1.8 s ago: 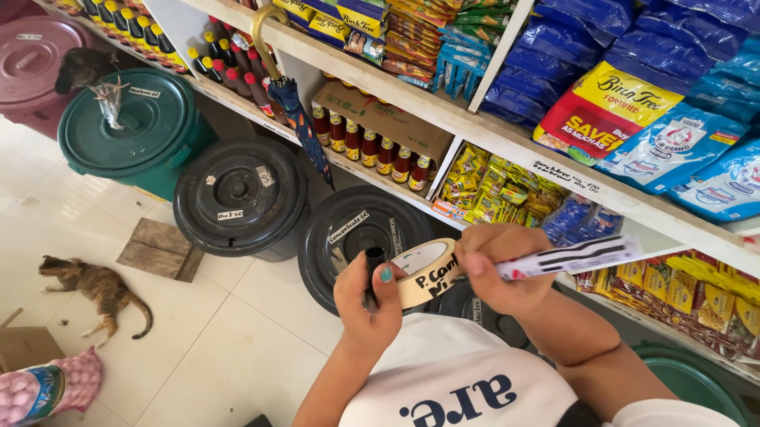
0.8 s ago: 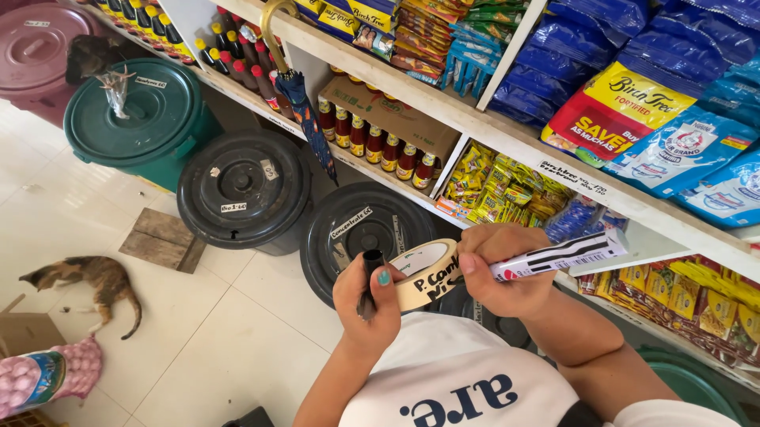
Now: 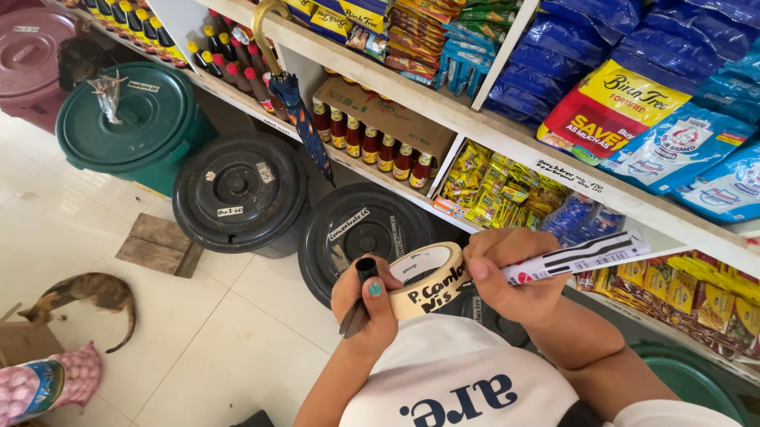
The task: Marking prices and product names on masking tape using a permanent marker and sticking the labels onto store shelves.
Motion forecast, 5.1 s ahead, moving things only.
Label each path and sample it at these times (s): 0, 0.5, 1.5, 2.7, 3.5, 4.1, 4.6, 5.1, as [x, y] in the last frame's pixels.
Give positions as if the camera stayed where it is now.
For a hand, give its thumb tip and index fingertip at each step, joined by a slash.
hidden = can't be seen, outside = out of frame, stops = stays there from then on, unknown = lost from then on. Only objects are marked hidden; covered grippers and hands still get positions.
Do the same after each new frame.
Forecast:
roll of masking tape: [426, 279] [425, 278] [426, 276] [423, 278] [419, 266] stops
black and white permanent marker: [560, 261] [552, 263] [565, 265] [564, 267] [540, 236] [569, 259] [527, 271] [525, 274]
black marker cap: [367, 269] [367, 269] [364, 272] [356, 274] [345, 253] [362, 255] [369, 260] [370, 260]
blue-handled scissors: [354, 318] [355, 316] [349, 322] [341, 324] [330, 275] [359, 297] [372, 300] [372, 299]
left hand: [375, 277]/[389, 282] [375, 276]/[390, 281] [372, 282]/[389, 283] [363, 287]/[382, 289] [353, 252]/[379, 263] [374, 259]/[385, 263] [386, 261]/[389, 263] [385, 260]/[390, 261]
right hand: [473, 265]/[496, 271] [468, 265]/[491, 274] [474, 263]/[499, 272] [471, 263]/[498, 270] [498, 237]/[497, 209] [481, 269]/[495, 248] [443, 262]/[469, 268] [443, 262]/[472, 269]

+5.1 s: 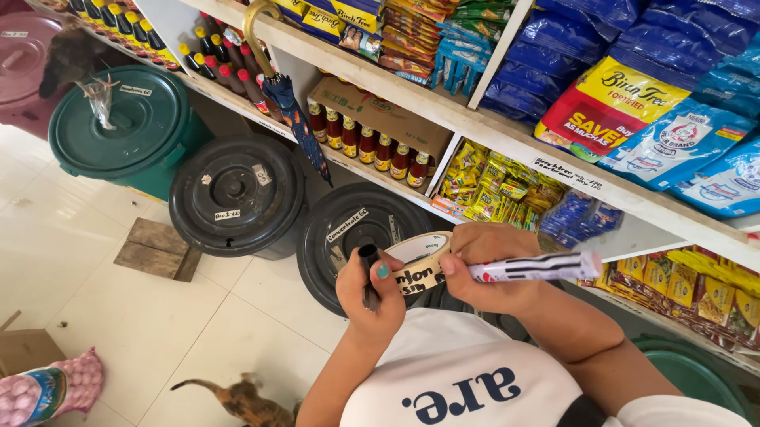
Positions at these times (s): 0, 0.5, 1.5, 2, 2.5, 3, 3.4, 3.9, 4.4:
black and white permanent marker: [524, 269] [525, 278] [532, 272] [559, 264] [545, 262] [549, 264] [551, 268] [559, 260] [555, 261]
black marker cap: [368, 257] [365, 257] [360, 260] [356, 259] [355, 262] [353, 261] [351, 260] [345, 263] [345, 264]
blue-handled scissors: [370, 297] [366, 298] [358, 303] [351, 303] [350, 306] [348, 307] [344, 305] [337, 309] [337, 309]
left hand: [383, 257]/[388, 259] [379, 258]/[387, 263] [370, 262]/[385, 265] [366, 266]/[383, 270] [366, 269]/[384, 270] [364, 271]/[383, 271] [360, 271]/[379, 270] [353, 275]/[376, 274] [353, 275]/[376, 274]
right hand: [441, 259]/[470, 265] [444, 260]/[471, 274] [450, 262]/[477, 272] [470, 262]/[495, 275] [461, 257]/[486, 266] [465, 254]/[489, 263] stops

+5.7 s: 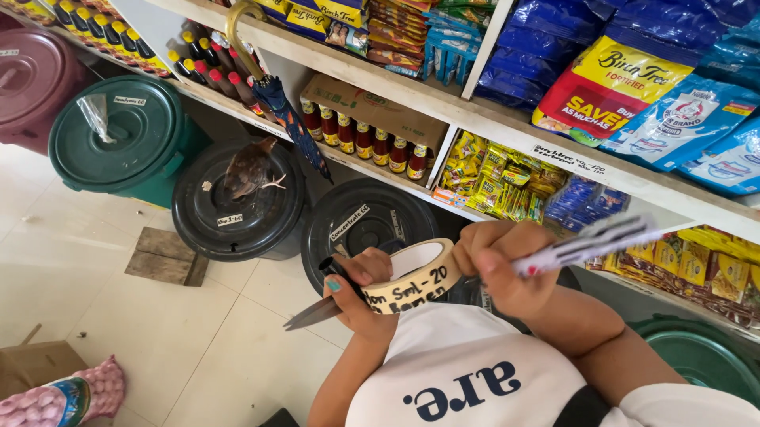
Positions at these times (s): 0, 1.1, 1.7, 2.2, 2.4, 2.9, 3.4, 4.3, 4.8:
roll of masking tape: [411, 275] [409, 274] [409, 276] [408, 275] [409, 274] [405, 275] [428, 291] [321, 276] [349, 272]
black and white permanent marker: [568, 251] [556, 261] [558, 248] [556, 252] [557, 250] [544, 232] [497, 229] [398, 236] [443, 186]
black marker cap: [334, 272] [333, 270] [335, 266] [334, 264] [335, 264] [334, 265] [398, 280] [357, 281] [387, 184]
blue-handled scissors: [318, 312] [317, 314] [315, 308] [314, 307] [314, 306] [312, 307] [379, 323] [329, 307] [323, 273]
left hand: [332, 278]/[360, 282] [328, 283]/[358, 281] [327, 278]/[359, 278] [325, 277]/[357, 277] [325, 275]/[357, 276] [325, 277]/[355, 277] [409, 292]/[397, 288] [369, 279]/[352, 276] [328, 269]/[314, 251]
right hand: [484, 261]/[504, 261] [464, 263]/[486, 268] [473, 253]/[488, 253] [467, 257]/[485, 262] [469, 251]/[488, 256] [465, 248]/[484, 249] [459, 258]/[437, 247] [364, 253]/[357, 262] [405, 180]/[388, 175]

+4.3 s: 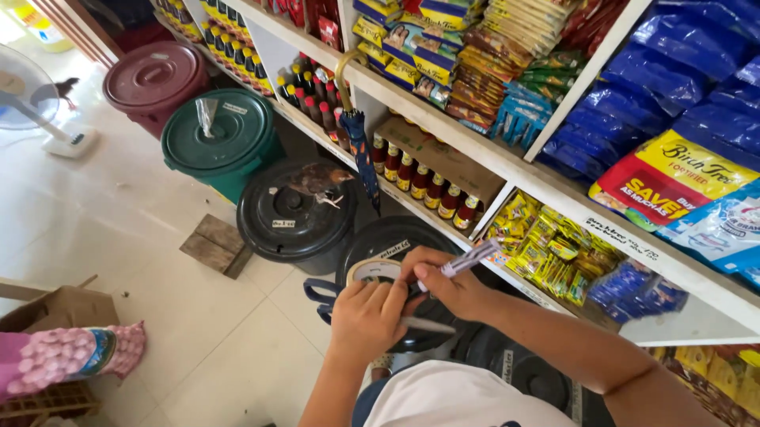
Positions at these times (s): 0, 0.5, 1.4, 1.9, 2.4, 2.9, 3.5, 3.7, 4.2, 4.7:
roll of masking tape: [375, 280] [396, 288] [399, 244] [411, 240] [407, 236] [412, 235] [427, 236] [423, 224] [443, 230] [493, 277]
black and white permanent marker: [461, 262] [508, 233] [551, 164] stops
black marker cap: [414, 289] [455, 217] [532, 155] stops
blue-handled scissors: [374, 311] [372, 281] [375, 284] [396, 280] [401, 278] [408, 276] [405, 274] [414, 283] [426, 279] [584, 309]
left hand: [417, 297]/[403, 288] [378, 279]/[370, 259] [367, 248]/[387, 223] [395, 250]/[399, 223] [400, 247]/[404, 220] [408, 245]/[408, 216] [412, 238]/[415, 209] [409, 230]/[404, 200] [428, 251]/[421, 208] [426, 247]/[474, 239]
right hand: [419, 272]/[408, 279] [471, 218]/[455, 210] [537, 174]/[551, 159] [441, 254]/[433, 240] [449, 252]/[438, 232] [452, 248]/[442, 228] [500, 248]/[490, 238] [415, 326]/[420, 296] [425, 305]/[437, 273] [522, 337]/[530, 303]

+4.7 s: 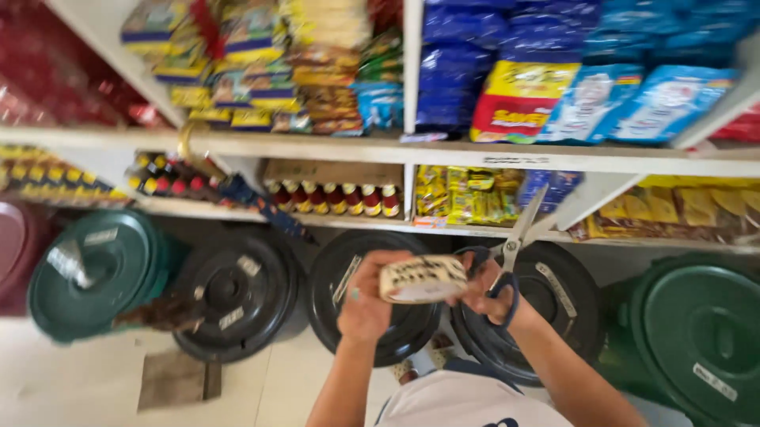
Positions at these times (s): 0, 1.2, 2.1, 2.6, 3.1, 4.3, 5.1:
roll of masking tape: [423, 279] [660, 255] outside outside outside outside outside
blue-handled scissors: [508, 253] [732, 313] outside outside outside outside outside
left hand: [351, 294]/[390, 254] [592, 243]/[595, 232] [631, 117]/[627, 110] [629, 120]/[621, 112] [643, 140]/[642, 134] outside outside
right hand: [478, 308]/[469, 272] [711, 303]/[725, 272] outside outside outside outside outside

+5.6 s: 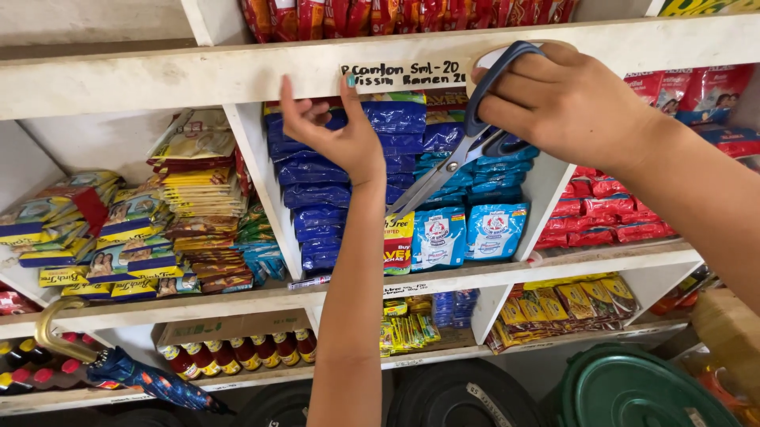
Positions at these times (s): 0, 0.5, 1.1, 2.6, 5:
roll of masking tape: [502, 74] [505, 67] [522, 70] [523, 82] [533, 79]
blue-handled scissors: [461, 155] [461, 155] [461, 160] [542, 136] hidden
left hand: [345, 84]/[296, 79] [350, 80]/[301, 93] [445, 76]/[380, 84] [330, 72]/[319, 76] [502, 98]/[526, 59]
right hand: [510, 112]/[482, 99] [511, 114]/[486, 99] [510, 122]/[490, 115] [589, 124]/[548, 88] unknown

